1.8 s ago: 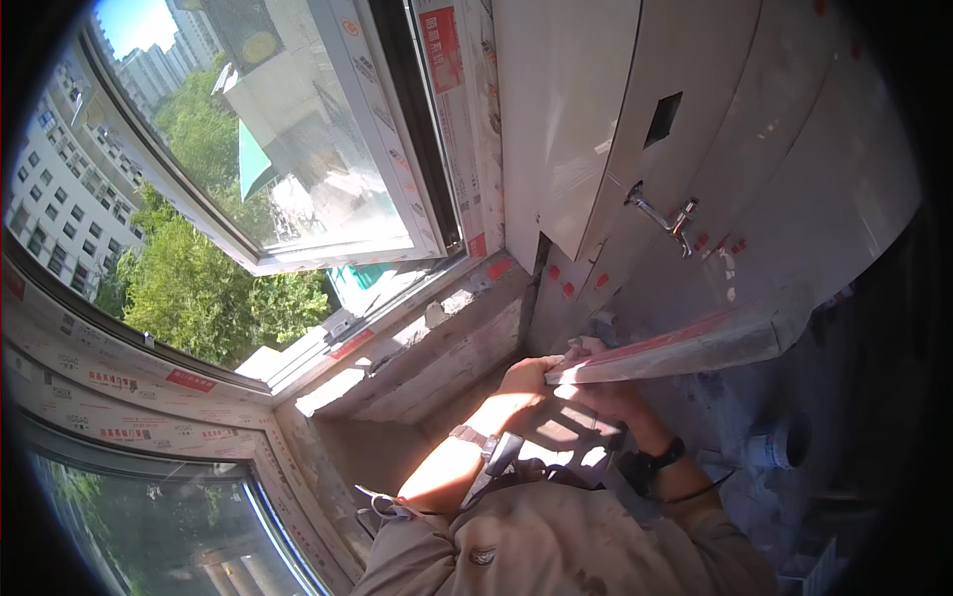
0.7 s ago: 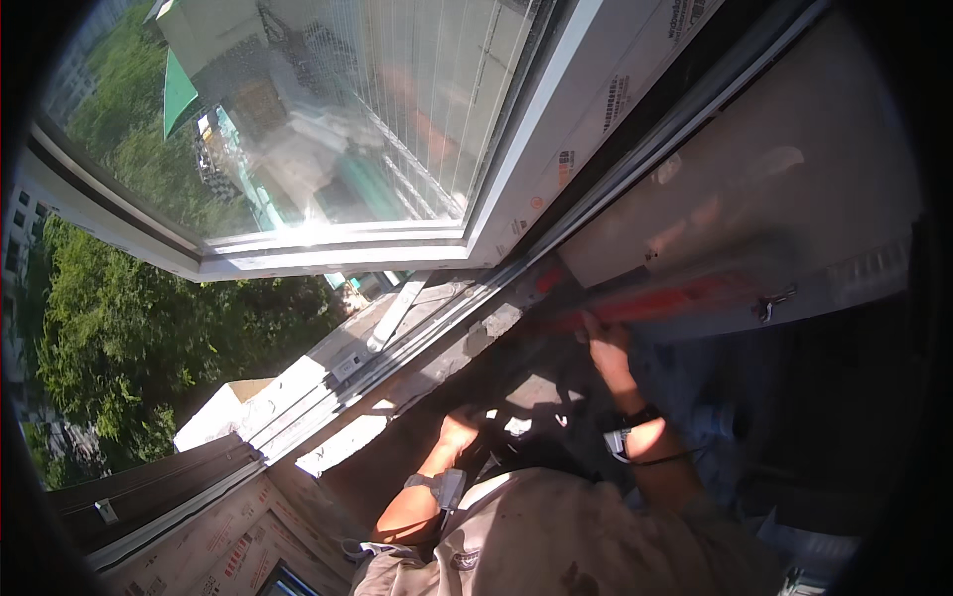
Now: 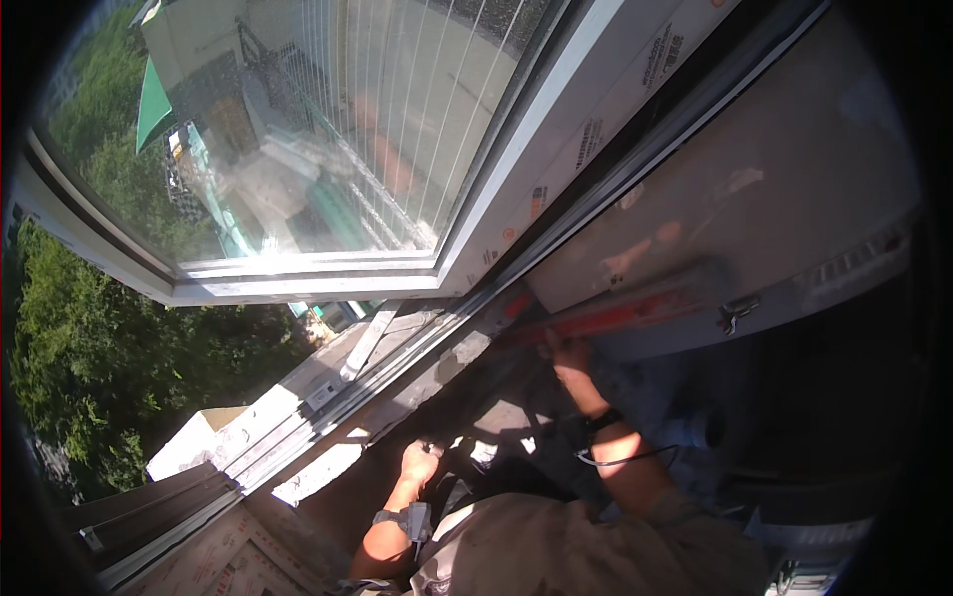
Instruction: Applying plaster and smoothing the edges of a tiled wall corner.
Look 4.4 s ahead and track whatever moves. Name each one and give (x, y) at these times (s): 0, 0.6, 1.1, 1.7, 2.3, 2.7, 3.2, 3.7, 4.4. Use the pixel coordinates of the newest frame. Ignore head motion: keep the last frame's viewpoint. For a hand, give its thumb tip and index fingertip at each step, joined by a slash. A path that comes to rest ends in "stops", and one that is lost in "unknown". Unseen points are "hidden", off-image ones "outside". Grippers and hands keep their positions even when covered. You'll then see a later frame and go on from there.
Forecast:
red spirit level: (603, 317) (600, 318) (605, 326) (602, 322) (601, 323) (606, 322) (597, 318) (625, 337) (549, 420)
left hand: (437, 446)/(436, 441) (436, 446)/(438, 450) (432, 445)/(434, 447) (431, 444)/(431, 449) (429, 445)/(431, 447) (433, 445)/(433, 449) (427, 441)/(427, 443) (488, 429)/(467, 400) (597, 429)/(589, 426)
right hand: (545, 326)/(550, 323) (543, 328)/(547, 326) (542, 333)/(551, 329) (540, 333)/(548, 328) (537, 331)/(544, 329) (541, 328)/(552, 324) (534, 330)/(539, 330) (545, 361)/(549, 356) (583, 445)/(579, 432)

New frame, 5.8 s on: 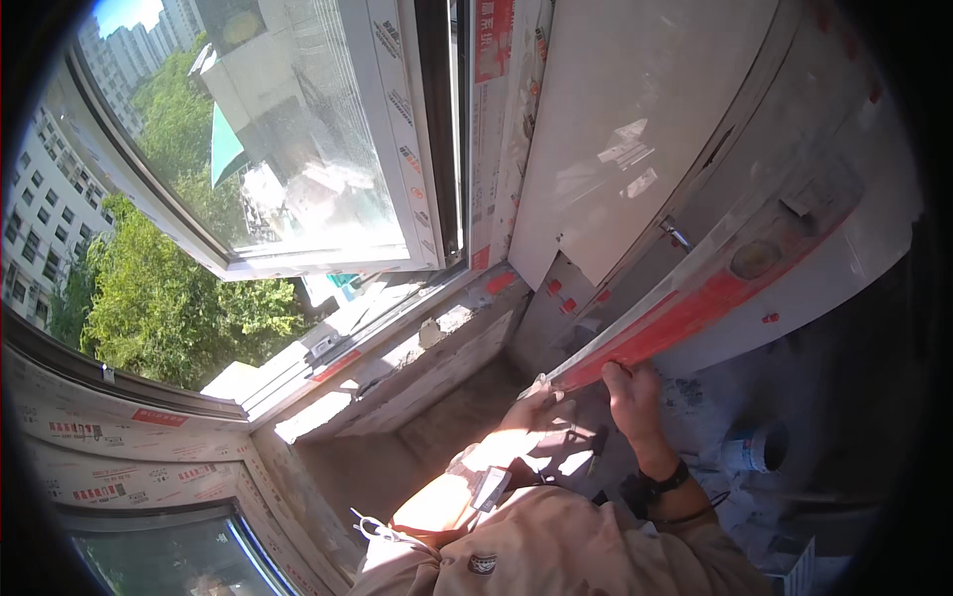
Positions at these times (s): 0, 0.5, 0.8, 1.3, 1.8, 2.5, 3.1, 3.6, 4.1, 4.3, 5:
red spirit level: (677, 310) (599, 306) (592, 308) (598, 310) (600, 307) (604, 308) (602, 314) (606, 296) (594, 287) (591, 287) (587, 280)
left hand: (547, 380)/(565, 387) (470, 399)/(479, 402) (457, 401)/(466, 401) (455, 396)/(463, 402) (456, 399)/(466, 406) (453, 400)/(462, 401) (450, 401)/(459, 404) (455, 403)/(465, 406) (468, 442)/(477, 441) (470, 444)/(479, 442) (477, 460)/(486, 457)
right hand: (616, 361)/(617, 346) (561, 323)/(569, 319) (552, 324)/(562, 317) (553, 322)/(564, 318) (555, 319)/(565, 319) (555, 321)/(566, 319) (557, 326)/(568, 321) (561, 317)/(569, 312) (554, 305)/(566, 297) (555, 301)/(566, 291) (569, 269)/(584, 258)

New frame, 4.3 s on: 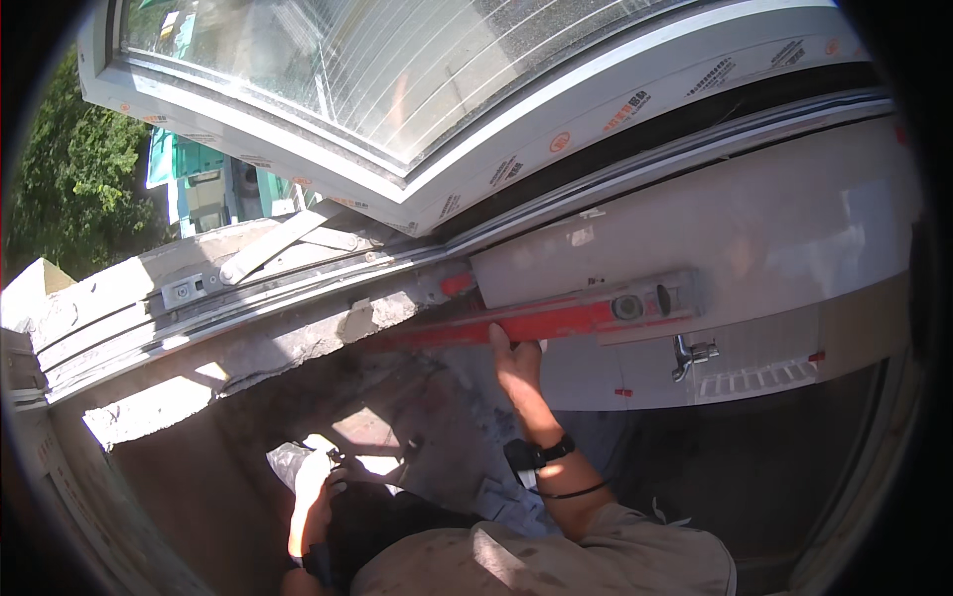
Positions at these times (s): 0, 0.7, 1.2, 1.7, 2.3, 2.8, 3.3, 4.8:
left hand: (324, 454)/(330, 449) (322, 469)/(329, 464) (318, 476)/(322, 471) (317, 475)/(320, 470) (313, 474)/(316, 468) (312, 472)/(316, 468) (308, 476)/(312, 467) (308, 472)/(307, 462)
right hand: (492, 321)/(501, 313) (539, 299)/(552, 294) stops

